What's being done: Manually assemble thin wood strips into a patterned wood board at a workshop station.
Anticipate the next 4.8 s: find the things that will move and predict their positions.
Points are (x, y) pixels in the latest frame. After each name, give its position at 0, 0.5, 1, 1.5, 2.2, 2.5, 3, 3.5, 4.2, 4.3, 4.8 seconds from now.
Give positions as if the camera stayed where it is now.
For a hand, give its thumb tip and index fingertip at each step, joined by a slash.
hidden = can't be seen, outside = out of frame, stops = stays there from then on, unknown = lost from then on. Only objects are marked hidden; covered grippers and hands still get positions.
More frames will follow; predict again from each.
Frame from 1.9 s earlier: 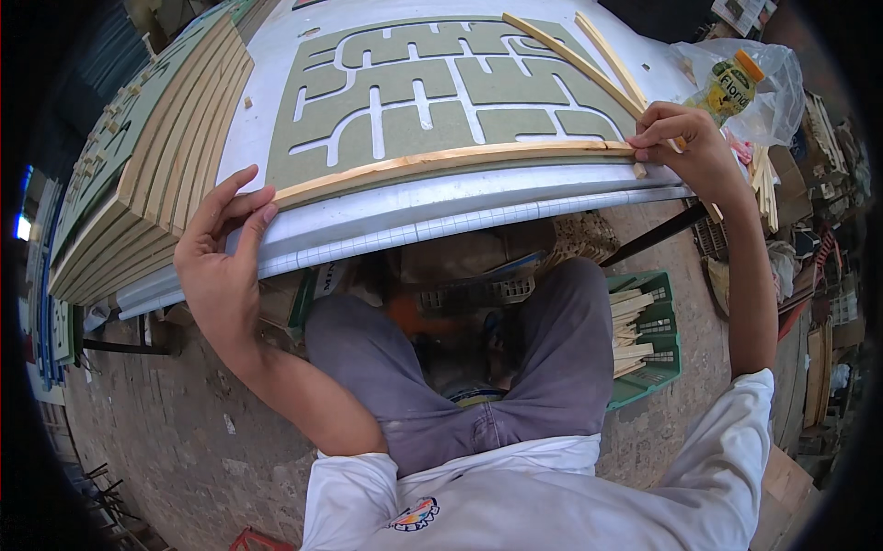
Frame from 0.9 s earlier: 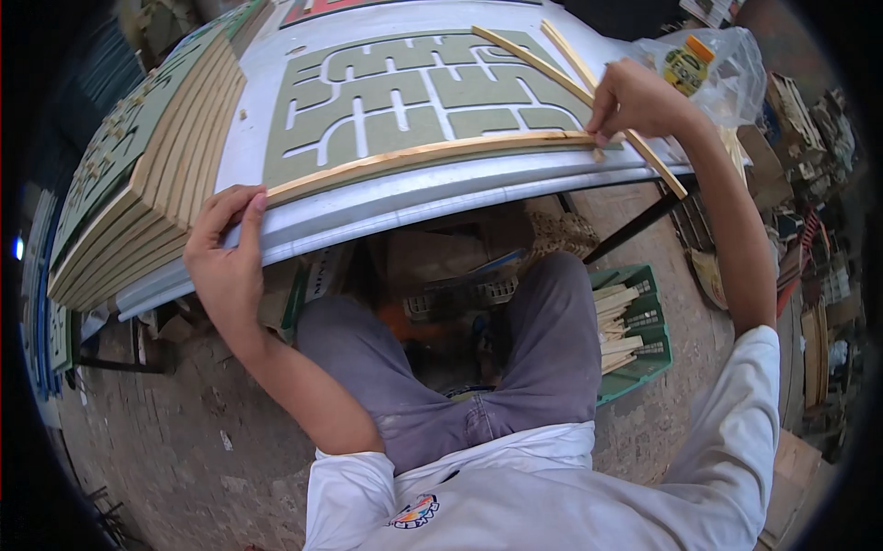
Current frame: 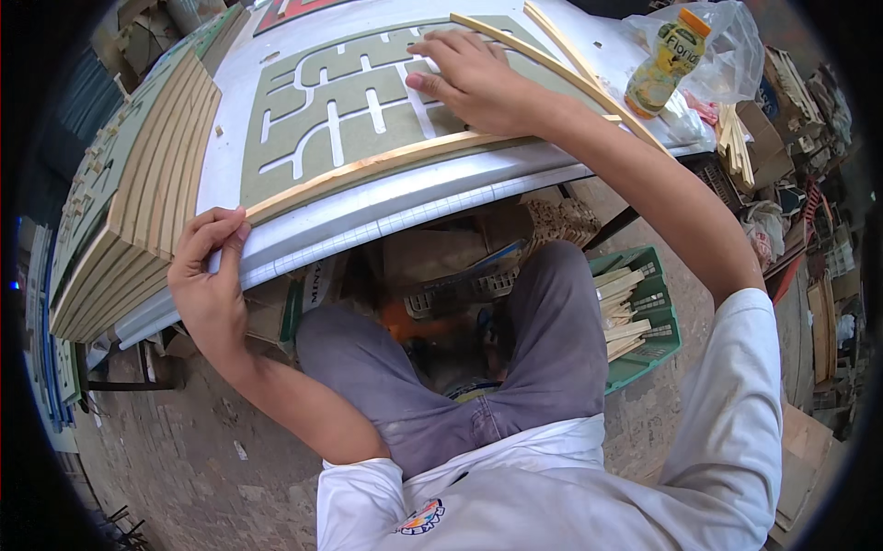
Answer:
long thin wood strip: (425, 147) (415, 150) (421, 150) (415, 154) (454, 141) (459, 143) (432, 147) (407, 154) (388, 161) stops
left hand: (240, 230)/(237, 219) (256, 207)/(250, 192) (283, 203)/(283, 184) (280, 202)/(275, 187) (275, 208)/(275, 190) (269, 209)/(263, 189) (237, 225)/(227, 210) (253, 220)/(242, 204) (246, 225)/(239, 209) stops
right hand: (404, 84)/(410, 50) (405, 90)/(418, 62) (371, 80)/(387, 74) (366, 103)/(377, 86) (542, 118)/(536, 115) (540, 120)/(535, 118) (543, 121)/(535, 118) (480, 113)/(476, 109) (455, 136)/(446, 133) stops

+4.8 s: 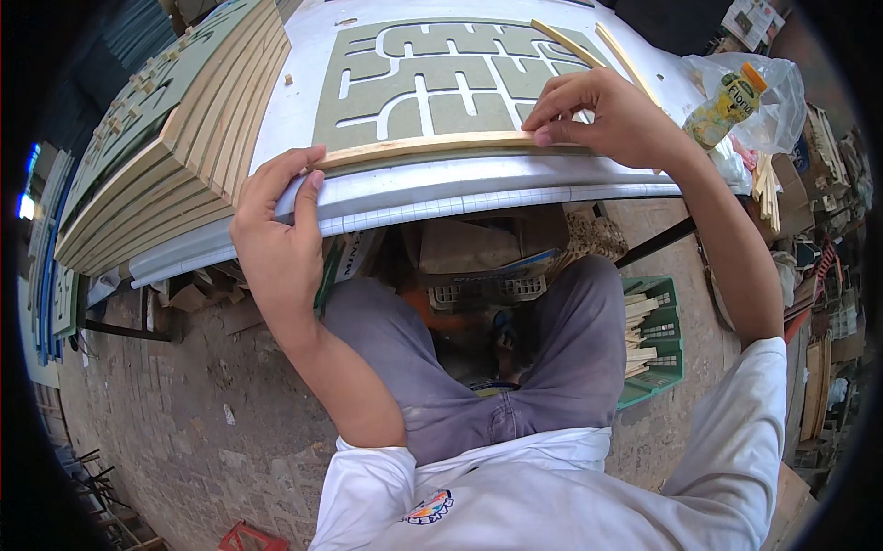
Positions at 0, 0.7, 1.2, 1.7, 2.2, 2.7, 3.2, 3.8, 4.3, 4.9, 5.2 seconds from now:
long thin wood strip: (483, 139) (497, 139) (520, 138) (516, 139) (487, 143) (492, 142) (503, 140) (510, 143) (542, 142) (521, 143) (509, 142)
left hand: (315, 174)/(315, 154) (304, 174)/(312, 153) (297, 176)/(305, 154) (286, 178)/(290, 156) (289, 194)/(302, 159) (338, 145)/(311, 168) (329, 139)/(290, 151) (455, 158)/(437, 116) (477, 190)/(471, 138) (363, 198)/(335, 154) (372, 199)/(344, 150)
right hand: (546, 137)/(534, 128) (554, 132)/(545, 130) (654, 138)/(645, 135) (653, 140)/(645, 136) (661, 144)/(655, 141) (661, 143)/(658, 126) (585, 166)/(550, 124) (565, 178)/(550, 126) (657, 182)/(651, 142) (655, 182)/(651, 144) (657, 166)/(648, 144)

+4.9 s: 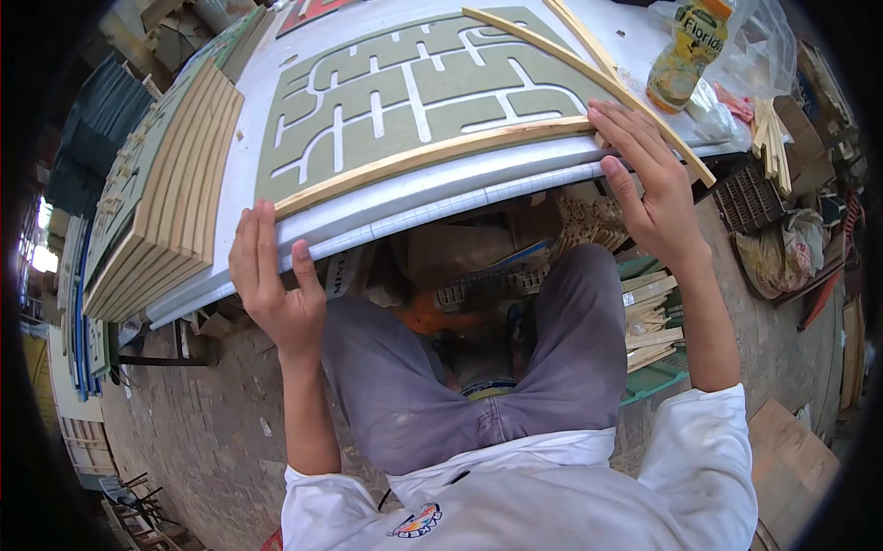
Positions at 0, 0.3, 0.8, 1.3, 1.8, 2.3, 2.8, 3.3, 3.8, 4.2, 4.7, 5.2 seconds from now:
long thin wood strip: (439, 150) (430, 152) (541, 22) (614, 59) stops
long thin wood strip: (600, 79) (600, 79) (600, 79) (600, 79) (598, 81) (515, 69) (414, 140) (409, 156) (400, 161) (420, 158) (429, 153) (436, 150)
left hand: (301, 236)/(271, 204) (310, 235)/(278, 198) (366, 313)/(340, 292) (389, 293)/(382, 276) (394, 286)/(393, 275) (341, 328)/(322, 322) (262, 208)/(266, 182) (249, 226)/(252, 210) (246, 229)/(253, 209) (252, 221)/(258, 208) (255, 224)/(258, 213) (260, 216)/(261, 207)
right hand: (607, 158)/(596, 114) (610, 138)/(598, 115) (636, 85)/(632, 79) (670, 111)/(683, 111) (681, 166)/(678, 173) (688, 196)/(672, 192) (612, 114)/(603, 100) (616, 123)/(602, 108) (617, 118)/(605, 108) (628, 118)/(620, 109) (622, 116)/(610, 108) (614, 114)/(601, 106)

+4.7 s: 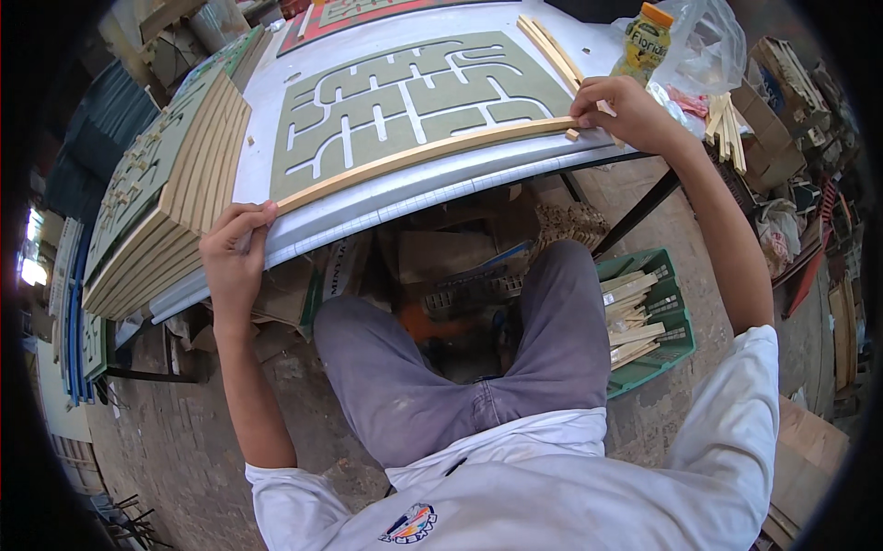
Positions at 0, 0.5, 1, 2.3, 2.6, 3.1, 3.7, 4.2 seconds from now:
right hand: (584, 120)/(574, 114) (577, 119)/(566, 113) (576, 116)/(570, 109) (594, 120)/(581, 118) (442, 178)/(442, 119) (402, 209)/(416, 148) (416, 200)/(424, 148) (451, 175)/(446, 144)

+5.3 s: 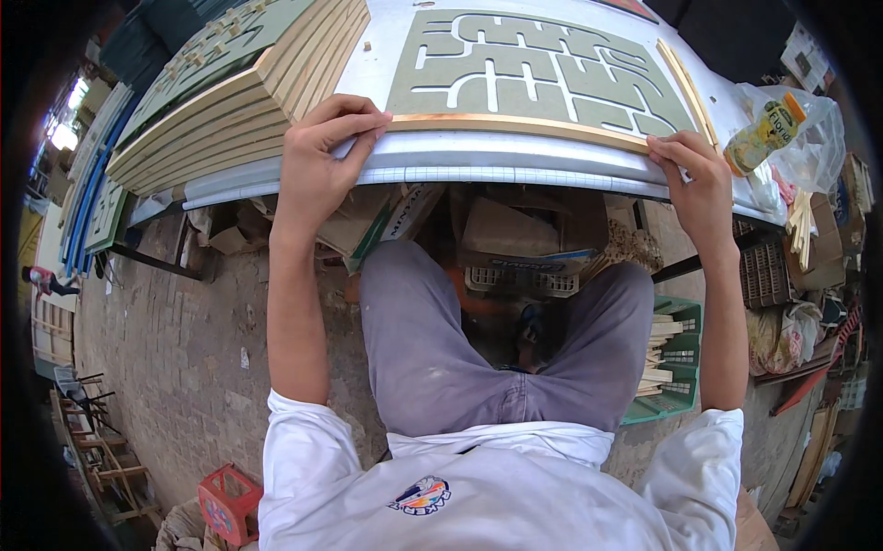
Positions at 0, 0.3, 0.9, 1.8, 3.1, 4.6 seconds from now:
long thin wood strip: (701, 110) (701, 110) (701, 110) (701, 110) (713, 113) (622, 244)
long thin wood strip: (524, 124) (558, 129) (576, 132) (524, 152) (597, 184) (609, 249)
left hand: (379, 134)/(387, 114) (371, 136)/(381, 123) (371, 136)/(375, 120) (266, 152)/(267, 97) (643, 270)/(647, 243) (640, 248)/(643, 237)
right hand: (658, 152)/(652, 138) (692, 155)/(682, 143) (710, 174)/(706, 163) (721, 258)/(719, 237) (731, 187)/(722, 199) (663, 392)/(683, 368)

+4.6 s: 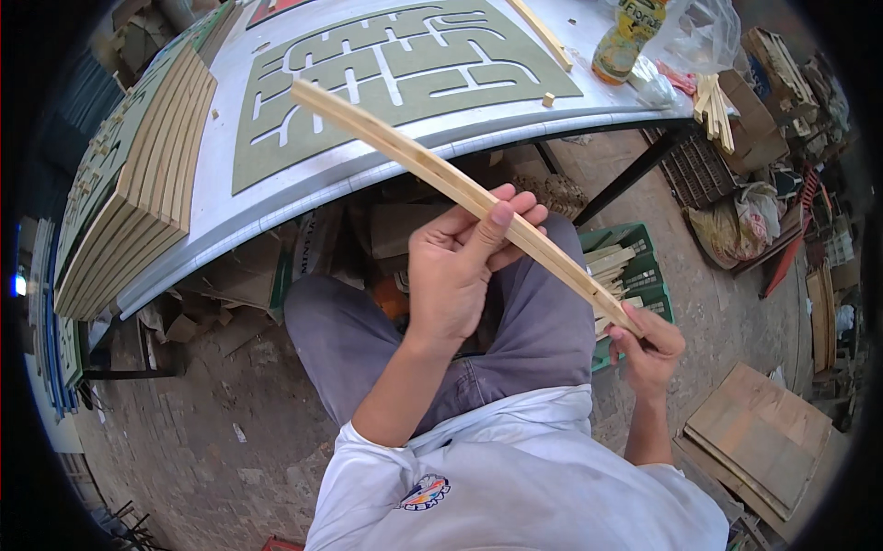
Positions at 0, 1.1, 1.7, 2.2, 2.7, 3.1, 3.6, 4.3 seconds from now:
long thin wood strip: (491, 204) (532, 225) (542, 234) (534, 231) (524, 226) (492, 220) (513, 232) (610, 303)
long thin wood strip: (483, 214) (517, 237) (528, 244) (518, 241) (508, 237) (484, 229) (507, 244) (599, 314)
left hand: (500, 203)/(510, 188) (423, 196)/(439, 175) (416, 199)/(434, 174) (431, 201)/(443, 178) (459, 210)/(470, 186) (543, 242)/(543, 219) (478, 237)/(474, 195) (598, 330)/(595, 289)
right hand: (610, 332)/(621, 302) (657, 306)/(662, 269) (681, 305)/(673, 285) (677, 303)/(671, 282) (667, 298)/(666, 283) (610, 306)/(624, 256) (631, 297)/(632, 264) (602, 301)/(604, 283)

